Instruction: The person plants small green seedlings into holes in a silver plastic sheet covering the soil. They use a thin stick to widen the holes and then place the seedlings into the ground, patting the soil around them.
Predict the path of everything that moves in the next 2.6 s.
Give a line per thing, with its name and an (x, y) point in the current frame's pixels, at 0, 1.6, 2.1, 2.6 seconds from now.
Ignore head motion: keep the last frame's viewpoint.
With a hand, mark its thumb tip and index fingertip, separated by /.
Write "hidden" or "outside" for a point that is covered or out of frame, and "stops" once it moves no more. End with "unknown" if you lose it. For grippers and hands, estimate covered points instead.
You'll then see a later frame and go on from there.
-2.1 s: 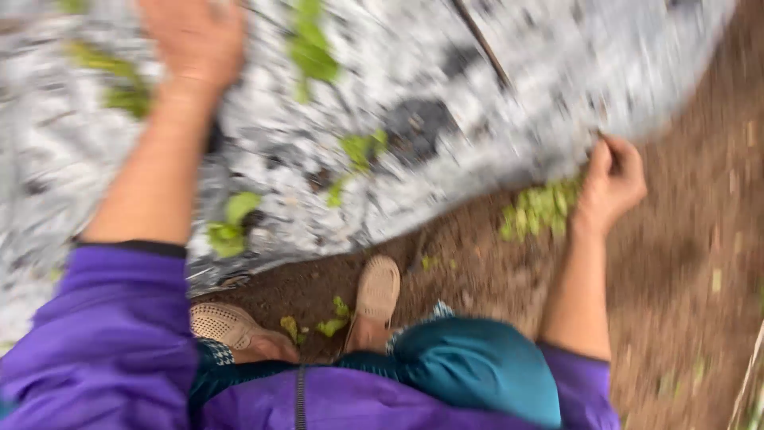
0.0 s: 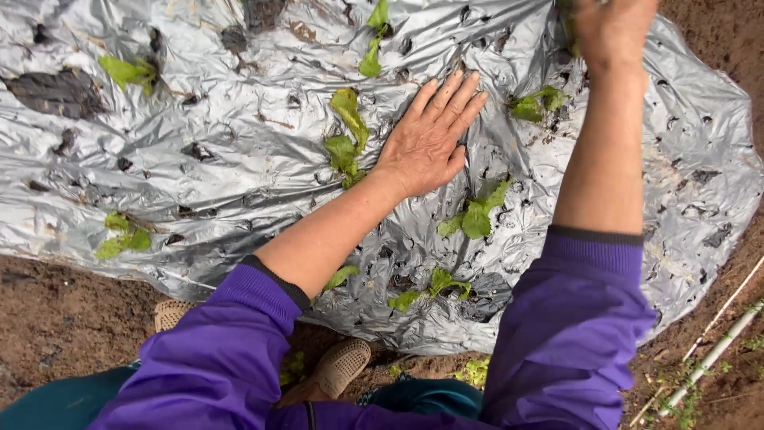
left hand: (465, 146)/(485, 93) (472, 165)/(489, 108) (479, 168)/(495, 121) (321, 195)/(310, 154)

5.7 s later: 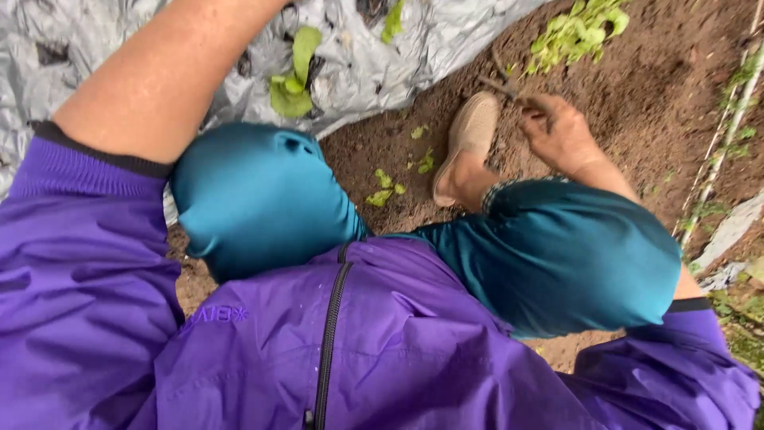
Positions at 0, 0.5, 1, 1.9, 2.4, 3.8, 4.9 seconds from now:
short brown twig: (513, 93) (503, 76) (478, 84) stops
bunch of green seedlings: (575, 33) (575, 33) (575, 33) outside outside outside outside
right hand: (524, 119)/(521, 105) (534, 101)/(526, 99) (533, 66)/(578, 57) (613, 10)/outside (625, 1)/outside outside outside

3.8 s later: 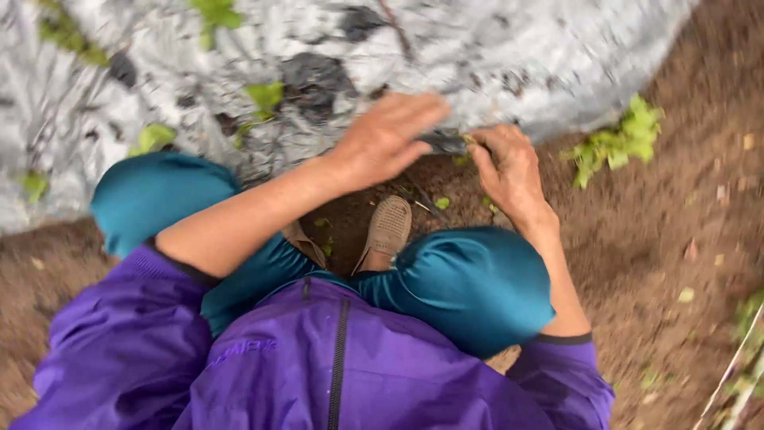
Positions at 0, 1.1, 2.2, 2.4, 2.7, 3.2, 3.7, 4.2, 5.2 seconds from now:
thin dark planting stick: (395, 26) (394, 82) (364, 102) (413, 82) (481, 19) (462, 29) stops
green seedling with three long leaves: (467, 143) (390, 100) (390, 100) (390, 100) (390, 100) (371, 124) (362, 92) (372, 83) (392, 66)
left hand: (424, 143)/(443, 107) (337, 119)/(344, 93) (357, 128)/(350, 67) (358, 127)/(350, 68) (369, 130)/(346, 116) (362, 107)/(356, 109) (349, 111)/(346, 87) (343, 100)/(347, 82) (360, 110)/(361, 75)
right hand: (471, 151)/(470, 143) (451, 99)/(442, 101) (382, 103)/(382, 113) (463, 84)/(447, 83) (500, 56)/(491, 50) (358, 107)/(371, 102) (365, 89)/(366, 89) (364, 82)/(362, 88) (355, 126)/(367, 89)

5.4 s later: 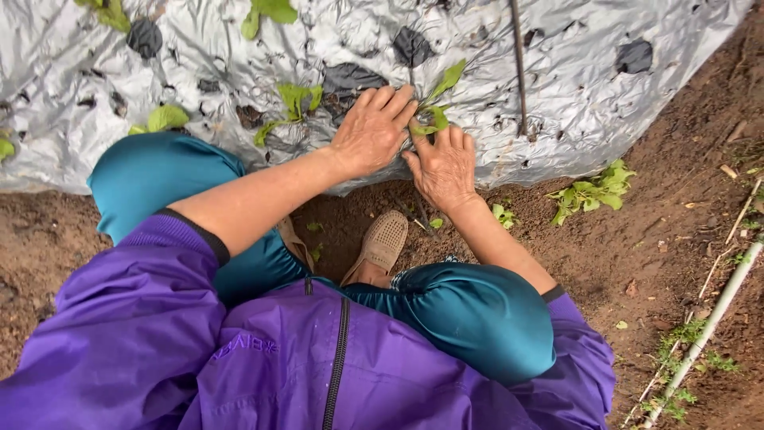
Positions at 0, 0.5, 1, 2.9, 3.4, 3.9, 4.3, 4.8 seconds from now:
thin dark planting stick: (519, 66) (523, 38) (470, 24) hidden (533, 56) stops
small green seedling: hidden hidden hidden hidden hidden (642, 203) (587, 82) outside
left hand: (404, 133)/(414, 103) (394, 82)/(404, 29) (412, 56)/outside (438, 63)/(454, 13) (452, 65)/(462, 15) (445, 58)/(456, 8) (433, 49)/outside (416, 44)/outside
right hand: (404, 151)/(414, 123) (534, 83)/(536, 71) (511, 52)/(503, 41) unknown

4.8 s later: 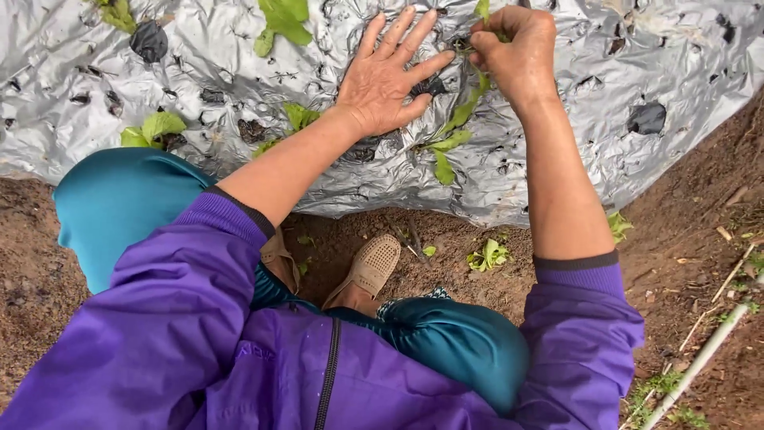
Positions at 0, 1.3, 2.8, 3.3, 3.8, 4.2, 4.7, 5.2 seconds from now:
thin dark planting stick: (547, 102) (547, 102) (547, 102) (547, 102) (547, 102) (547, 102) (547, 102) (535, 44)
small green seedling: (482, 36) (468, 26) hidden hidden hidden hidden (457, 8) (457, 8)
leafy green seedling: (488, 254) (488, 254) (488, 254) (488, 254) (532, 263) (571, 196) (482, 99) (501, 82)
small green seedling: hidden hidden hidden hidden hidden hidden (456, 133) (396, 61)
left hand: (431, 91)/(455, 50) (423, 88)/(445, 47) (437, 102)/(443, 55) (442, 103)/(440, 69) (444, 103)/(454, 69) (481, 122)/(491, 76) (463, 122)/(468, 118) (372, 49)/(383, 29)
right hand: (471, 34)/(471, 36) (457, 41)/(455, 3) unknown

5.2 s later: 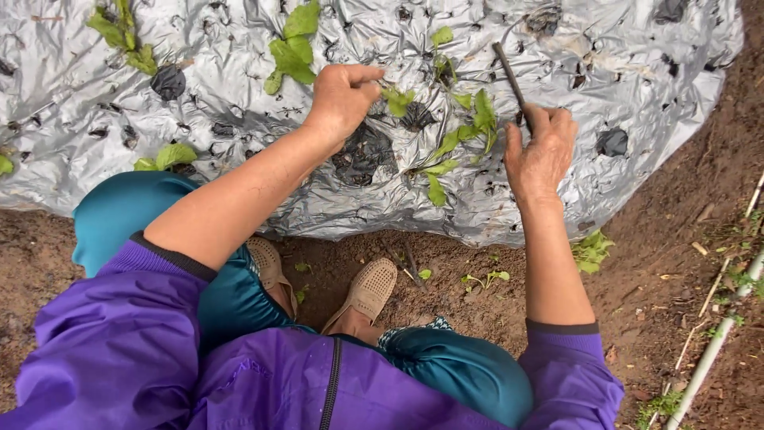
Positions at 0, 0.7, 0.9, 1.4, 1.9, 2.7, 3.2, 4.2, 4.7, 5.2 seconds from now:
thin dark planting stick: (514, 86) outside outside (522, 11) (545, 46) (530, 55) (544, 79) (544, 79) (544, 79) hidden
small green seedling: (396, 100) (380, 114) (380, 114) (380, 114) (380, 114) (389, 96) (391, 76) outside outside outside
left hand: (378, 90)/(387, 74) (441, 6)/outside (438, 9)/outside (433, 6)/outside outside (368, 93)/(367, 94) (393, 99)/(387, 103) (389, 78)/(386, 19) stops
right hand: (510, 125)/(524, 107) (543, 2)/outside outside outside (561, 74)/(558, 58) (550, 101)/(553, 87) (425, 119)/(422, 118) outside outside outside

